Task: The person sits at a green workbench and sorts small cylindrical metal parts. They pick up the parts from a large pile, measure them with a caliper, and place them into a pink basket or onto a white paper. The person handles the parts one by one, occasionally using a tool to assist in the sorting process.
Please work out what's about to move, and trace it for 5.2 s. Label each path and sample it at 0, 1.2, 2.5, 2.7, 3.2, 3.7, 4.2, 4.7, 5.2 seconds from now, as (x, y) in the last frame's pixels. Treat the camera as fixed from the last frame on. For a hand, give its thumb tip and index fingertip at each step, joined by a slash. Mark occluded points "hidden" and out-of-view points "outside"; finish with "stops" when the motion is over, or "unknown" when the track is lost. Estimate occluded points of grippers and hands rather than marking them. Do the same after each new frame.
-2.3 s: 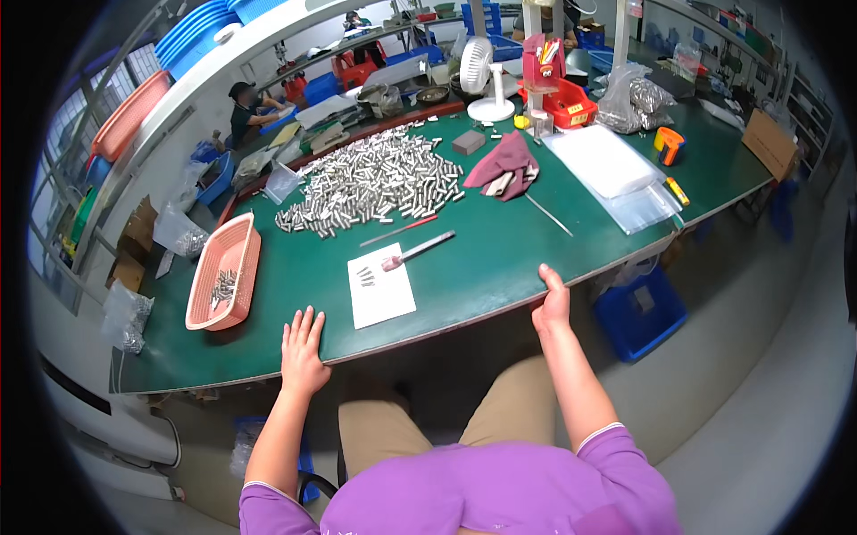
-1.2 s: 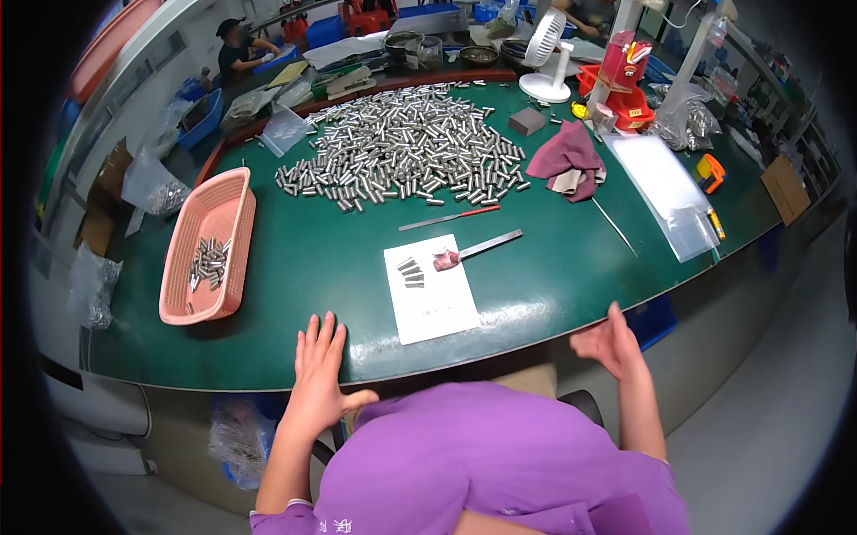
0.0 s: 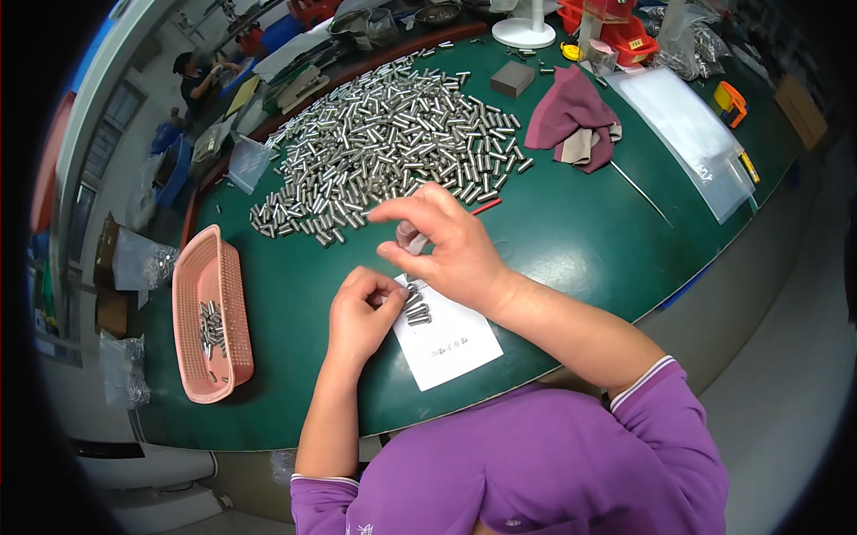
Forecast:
flat metal file with pink wrapped handle: (414, 243) hidden hidden hidden hidden hidden (444, 276) hidden hidden
left hand: (402, 294)/(395, 292) (404, 298)/(400, 295) (410, 301)/(399, 298) (409, 304)/(399, 294) (413, 312)/(407, 309) (416, 312)/(409, 310) (415, 325)/(406, 309) (416, 318)/(405, 308) (423, 320)/(409, 310)
right hand: (385, 254)/(378, 217) (411, 184)/(424, 259) (423, 184)/(421, 257) (424, 180)/(422, 247) (433, 186)/(431, 265) (436, 189)/(432, 269) (437, 184)/(434, 256) (440, 187)/(435, 263) (433, 199)/(430, 271)

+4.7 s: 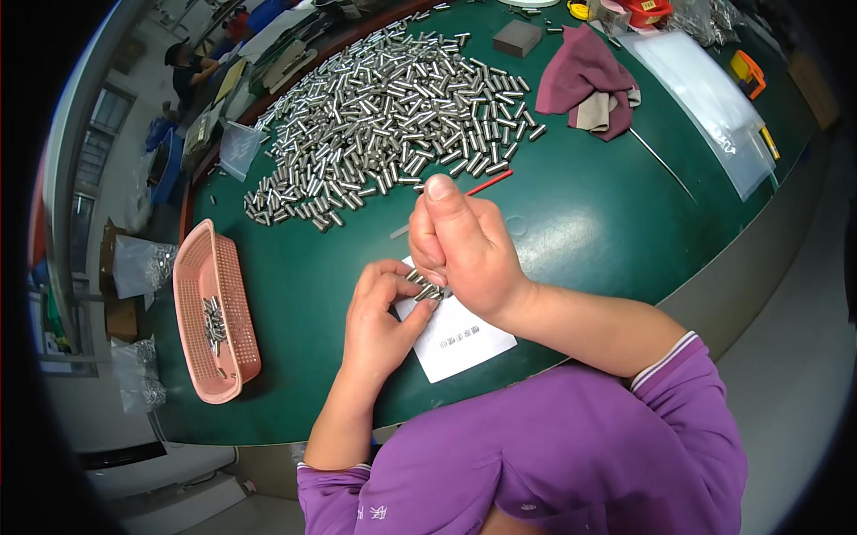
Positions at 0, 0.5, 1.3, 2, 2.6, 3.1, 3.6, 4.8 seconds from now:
flat metal file with pink wrapped handle: hidden hidden hidden (515, 180) (524, 209) stops
small bunch of metal cylinders: (426, 285) (425, 286) (421, 289) (435, 281) (440, 286) (444, 298) (441, 287) (444, 298)
left hand: (424, 304)/(411, 294) (431, 305)/(416, 295) (434, 302)/(418, 294) (403, 283)/(399, 234) (406, 278)/(401, 231) (416, 284)/(425, 243) (411, 283)/(418, 241) (420, 313)/(411, 244)
right hand: (442, 168)/(440, 254) (434, 182)/(435, 262) (418, 205)/(423, 275) (438, 236)/(449, 231) (455, 295)/(433, 266) (477, 331)/(451, 308) (472, 314)/(446, 288) (472, 312)/(452, 280)

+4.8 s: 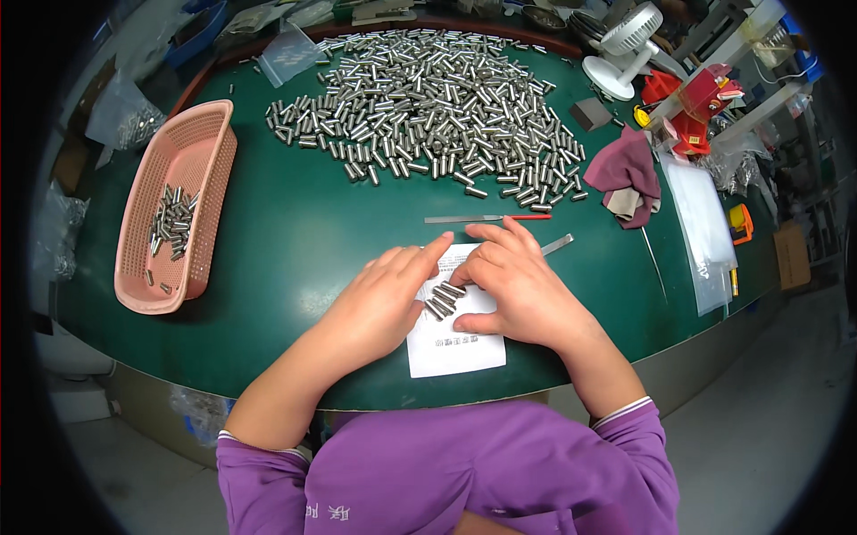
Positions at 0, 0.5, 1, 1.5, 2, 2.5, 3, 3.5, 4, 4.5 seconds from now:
small bunch of metal cylinders: (445, 300) (435, 311) (441, 309) (431, 312) (419, 312) (440, 310) (440, 307) (441, 315) (439, 300) (439, 302)
left hand: (415, 304)/(446, 235) (430, 333)/(440, 250) (432, 331)/(441, 243) (396, 295)/(416, 239) (390, 281)/(405, 234) (421, 313)/(432, 247) (430, 322)/(434, 254) (435, 330)/(448, 257) (428, 309)/(445, 235) (431, 319)/(447, 235)
right hand: (466, 322)/(464, 285) (457, 320)/(442, 296) (467, 321)/(452, 288) (463, 327)/(444, 297) (459, 325)/(451, 302) (473, 320)/(476, 299) (463, 318)/(458, 296) (461, 324)/(461, 303) (453, 308)/(456, 293) (455, 310)/(457, 287)

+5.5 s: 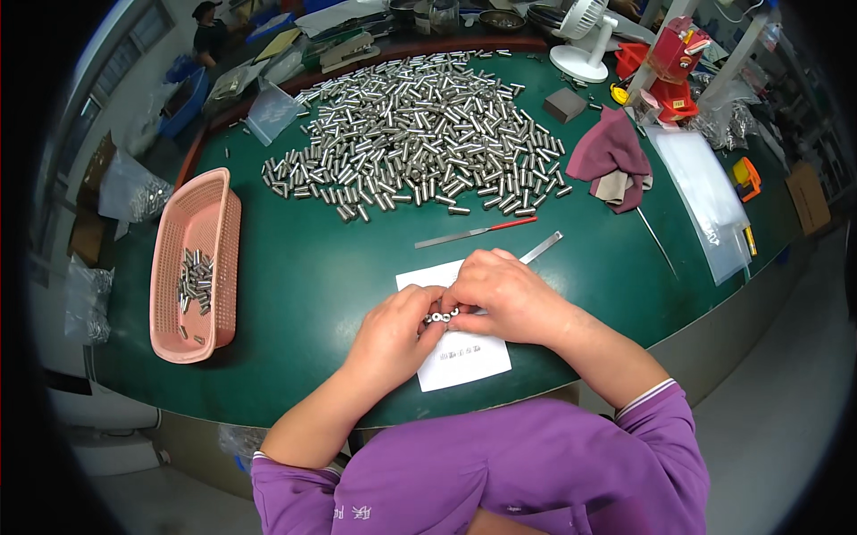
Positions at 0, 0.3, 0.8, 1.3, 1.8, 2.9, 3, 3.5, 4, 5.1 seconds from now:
small bunch of metal cylinders: (441, 317) (443, 311) (448, 310) (446, 311) (448, 313) (411, 288) (409, 289) (415, 294) (412, 293) (415, 279)
left hand: (438, 325)/(445, 297) (439, 323)/(445, 293) (446, 325)/(447, 306) (449, 324)/(448, 308) (451, 329)/(447, 309) (400, 264)/(418, 267) (398, 266)/(416, 269) (406, 273)/(422, 274) (403, 269)/(420, 273) (406, 264)/(413, 261)
right hand: (457, 324)/(454, 310) (458, 322)/(452, 306) (473, 307)/(466, 297) (466, 315)/(467, 303) (462, 317)/(466, 307) (452, 301)/(433, 274) (455, 299)/(433, 268) (452, 307)/(418, 294) (451, 304)/(436, 288) (459, 297)/(434, 277)

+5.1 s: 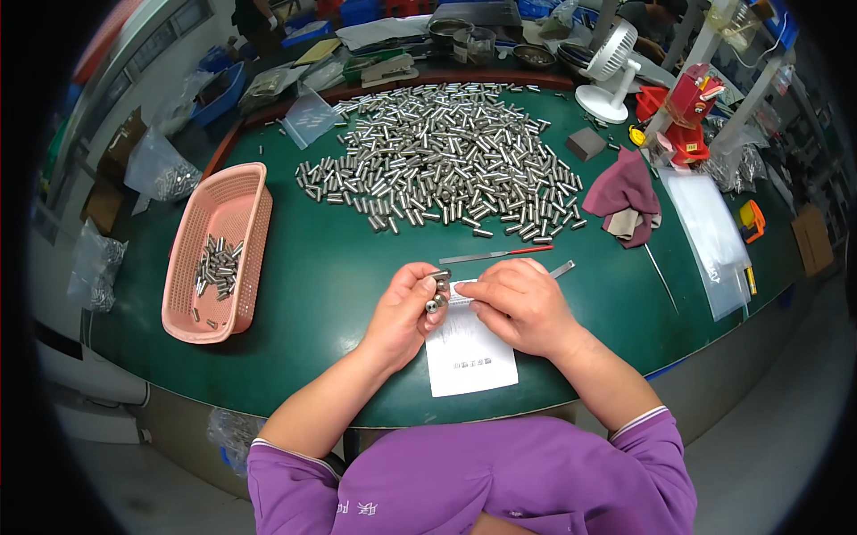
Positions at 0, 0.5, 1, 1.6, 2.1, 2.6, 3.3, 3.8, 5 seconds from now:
thin file with red handle: (497, 254) (497, 254) (497, 254) (497, 254) (497, 254) (494, 253) (631, 264) (627, 276) (627, 276)
small bunch of metal cylinders: (437, 292) (437, 292) (429, 279) (351, 280) (219, 253) (227, 258) hidden hidden hidden
left hand: (430, 276)/(436, 274) (430, 278)/(438, 274) (428, 273)/(427, 264) (347, 291)/(345, 278) (222, 263)/(217, 252) (235, 263)/(230, 252) (381, 248)/(379, 202) (407, 257)/(410, 217) (402, 260)/(409, 214)
right hand: (477, 311)/(457, 290) (472, 316)/(462, 304) (478, 295)/(483, 291) unknown

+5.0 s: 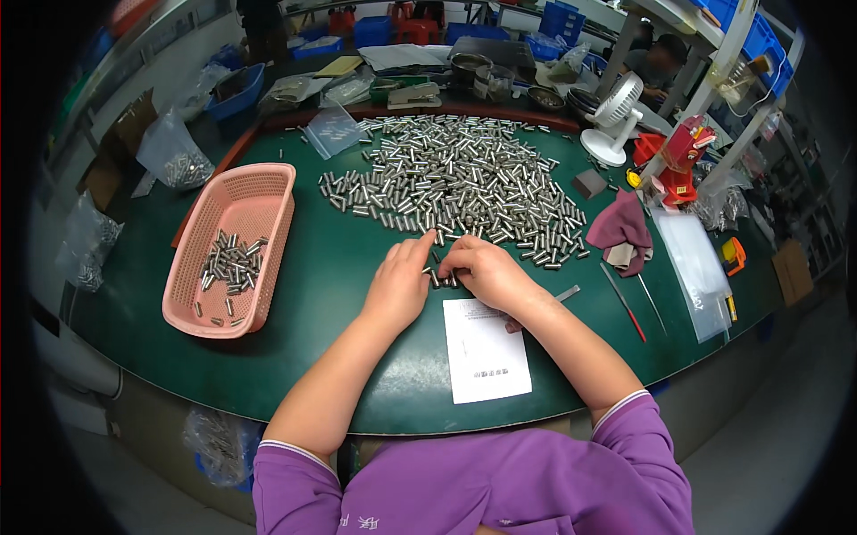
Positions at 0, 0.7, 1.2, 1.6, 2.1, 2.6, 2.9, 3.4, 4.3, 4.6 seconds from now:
small bunch of metal cylinders: (443, 278) (442, 275) (475, 335) (474, 338) (471, 337) (464, 338) (467, 338) (476, 337) stops
left hand: (421, 277)/(432, 234) (434, 291)/(433, 242) (462, 352)/(471, 289) (463, 357)/(470, 285) (433, 326)/(451, 271) (428, 316)/(445, 269) (429, 318)/(447, 271) (435, 324)/(455, 274) (460, 354)/(471, 294) (455, 343)/(466, 286)
right hand: (457, 275)/(445, 269) (455, 290)/(454, 268) (491, 346)/(487, 323) (492, 336)/(489, 314) (497, 352)/(500, 335) (499, 342)/(495, 337) (500, 338)/(497, 334) (503, 335)/(503, 327) (501, 336)/(495, 322) (501, 335)/(497, 322)

